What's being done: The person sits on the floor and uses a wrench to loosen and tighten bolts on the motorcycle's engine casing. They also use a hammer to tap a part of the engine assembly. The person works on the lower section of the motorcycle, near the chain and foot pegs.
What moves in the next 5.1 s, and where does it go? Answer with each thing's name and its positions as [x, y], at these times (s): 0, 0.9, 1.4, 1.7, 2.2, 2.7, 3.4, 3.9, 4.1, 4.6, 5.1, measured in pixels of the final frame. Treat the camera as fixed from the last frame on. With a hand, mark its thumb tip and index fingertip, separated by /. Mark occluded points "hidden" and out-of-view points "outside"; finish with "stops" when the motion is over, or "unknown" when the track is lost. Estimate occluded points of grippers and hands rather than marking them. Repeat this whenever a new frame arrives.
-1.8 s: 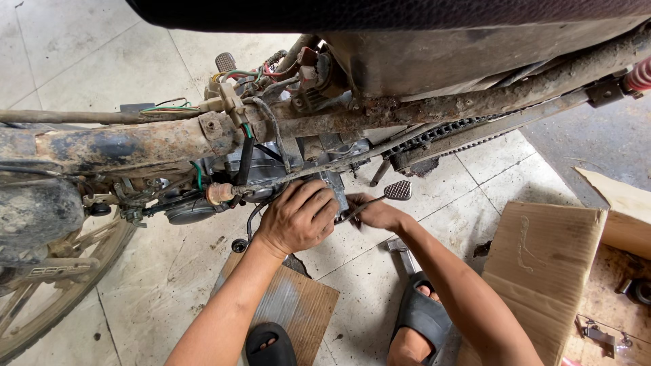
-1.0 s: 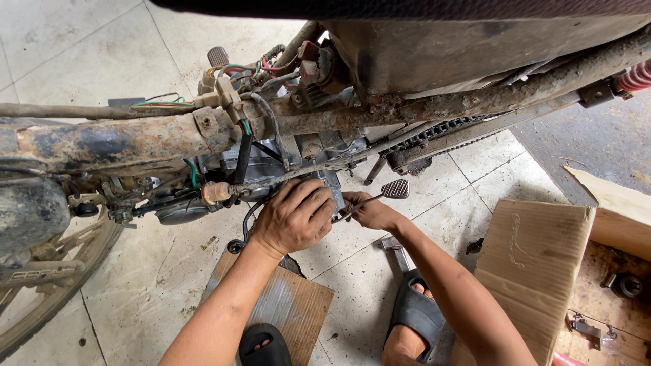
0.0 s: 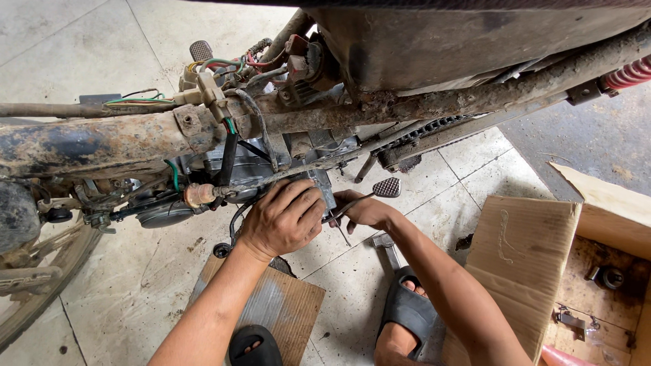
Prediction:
small metal wrench: [339, 227] [347, 220] [350, 216] [347, 198] [347, 217] [348, 224] [340, 207] stops
right hand: [328, 204]/[326, 216] [330, 195]/[337, 213] [332, 195]/[339, 213] [330, 188]/[325, 192] [332, 196]/[337, 210] [335, 190]/[338, 215] [321, 196]/[316, 197] [327, 198]/[331, 209] [325, 195]/[325, 201] stops

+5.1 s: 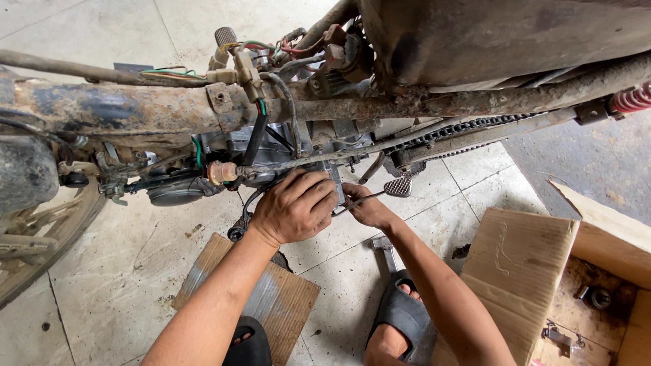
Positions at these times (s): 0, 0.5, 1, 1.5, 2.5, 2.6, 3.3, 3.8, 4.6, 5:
small metal wrench: [348, 203] [348, 208] [352, 198] [350, 205] [349, 226] [349, 202] [349, 210] [353, 211] [346, 211] [349, 204]

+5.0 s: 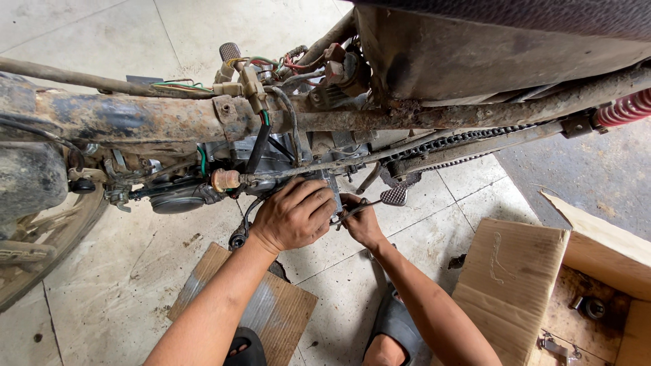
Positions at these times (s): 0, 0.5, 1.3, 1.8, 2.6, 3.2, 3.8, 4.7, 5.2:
small metal wrench: [346, 215] [354, 215] [347, 207] [347, 207] [349, 231] [351, 210] [349, 211] [351, 232] [352, 232]
right hand: [331, 205]/[331, 201] [338, 209]/[348, 208] [329, 208]/[329, 210] [331, 203]/[329, 206] [336, 211]/[341, 221] [334, 207]/[333, 211] [334, 208]/[332, 212] [336, 210]/[342, 222] [335, 209]/[341, 223]

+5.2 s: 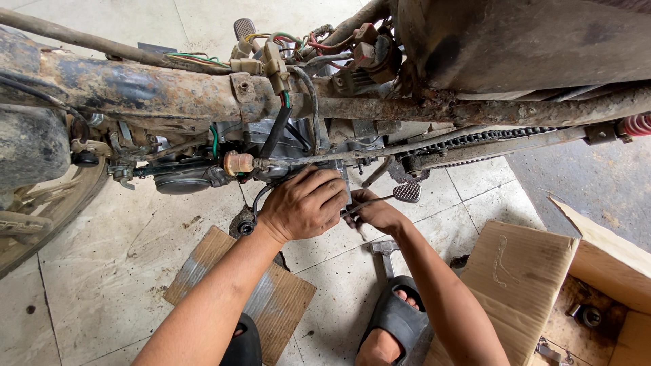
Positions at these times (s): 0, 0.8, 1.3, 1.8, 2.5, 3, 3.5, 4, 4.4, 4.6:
small metal wrench: [357, 225] [358, 225] [353, 224] [354, 207] [354, 219] [353, 226] [358, 214] [357, 193] [359, 228] [361, 227]
right hand: [342, 201]/[346, 215] [341, 196]/[344, 212] [342, 201]/[342, 215] [334, 199]/[341, 213] [351, 227]/[350, 216] [354, 210]/[356, 197] [339, 197]/[343, 205] [337, 189]/[338, 194] [342, 199]/[343, 210] [343, 198]/[345, 209]

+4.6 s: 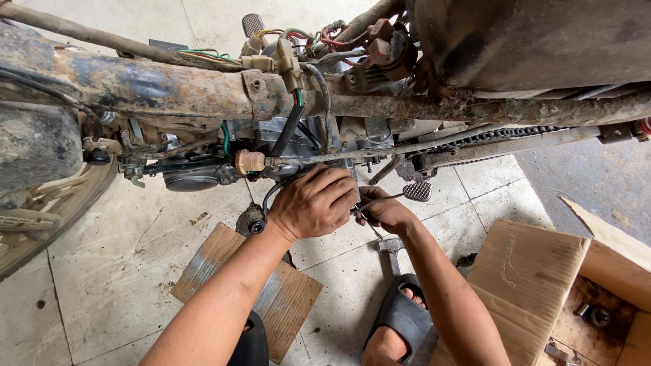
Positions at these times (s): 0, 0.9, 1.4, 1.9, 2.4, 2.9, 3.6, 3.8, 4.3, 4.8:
small metal wrench: [369, 225] [368, 183] [365, 193] [364, 200] [364, 207] [366, 206] [368, 217] [363, 196] [365, 213] [383, 193]
left hand: [348, 199]/[354, 192] [348, 198]/[354, 191] [348, 197]/[355, 190] [348, 198]/[355, 190] [349, 198]/[354, 190] [347, 197]/[355, 191] [350, 198]/[354, 191] [350, 199]/[354, 191] [350, 202]/[353, 190] [359, 193]/[362, 179]
right hand: [351, 196]/[353, 206] [365, 176]/[364, 186] [347, 193]/[347, 199] [346, 192]/[341, 195] [349, 191]/[353, 206] [353, 193]/[355, 206] [353, 188]/[355, 206] [350, 183]/[345, 191] [353, 193]/[352, 204] [378, 192]/[381, 204]

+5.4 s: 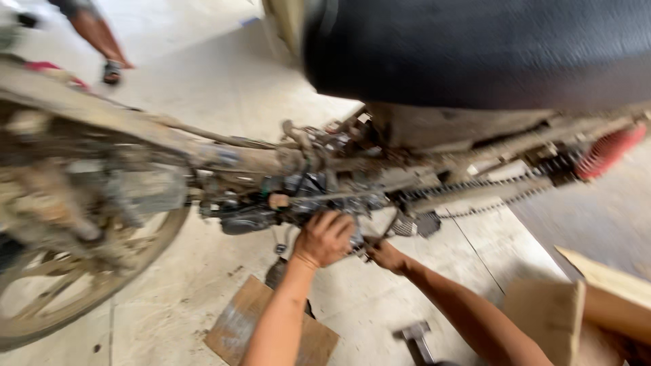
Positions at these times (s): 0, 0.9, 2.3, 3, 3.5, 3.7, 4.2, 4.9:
small metal wrench: [368, 254] [371, 247] [374, 261] [377, 264] [376, 269] [370, 256] [370, 240] [370, 238]

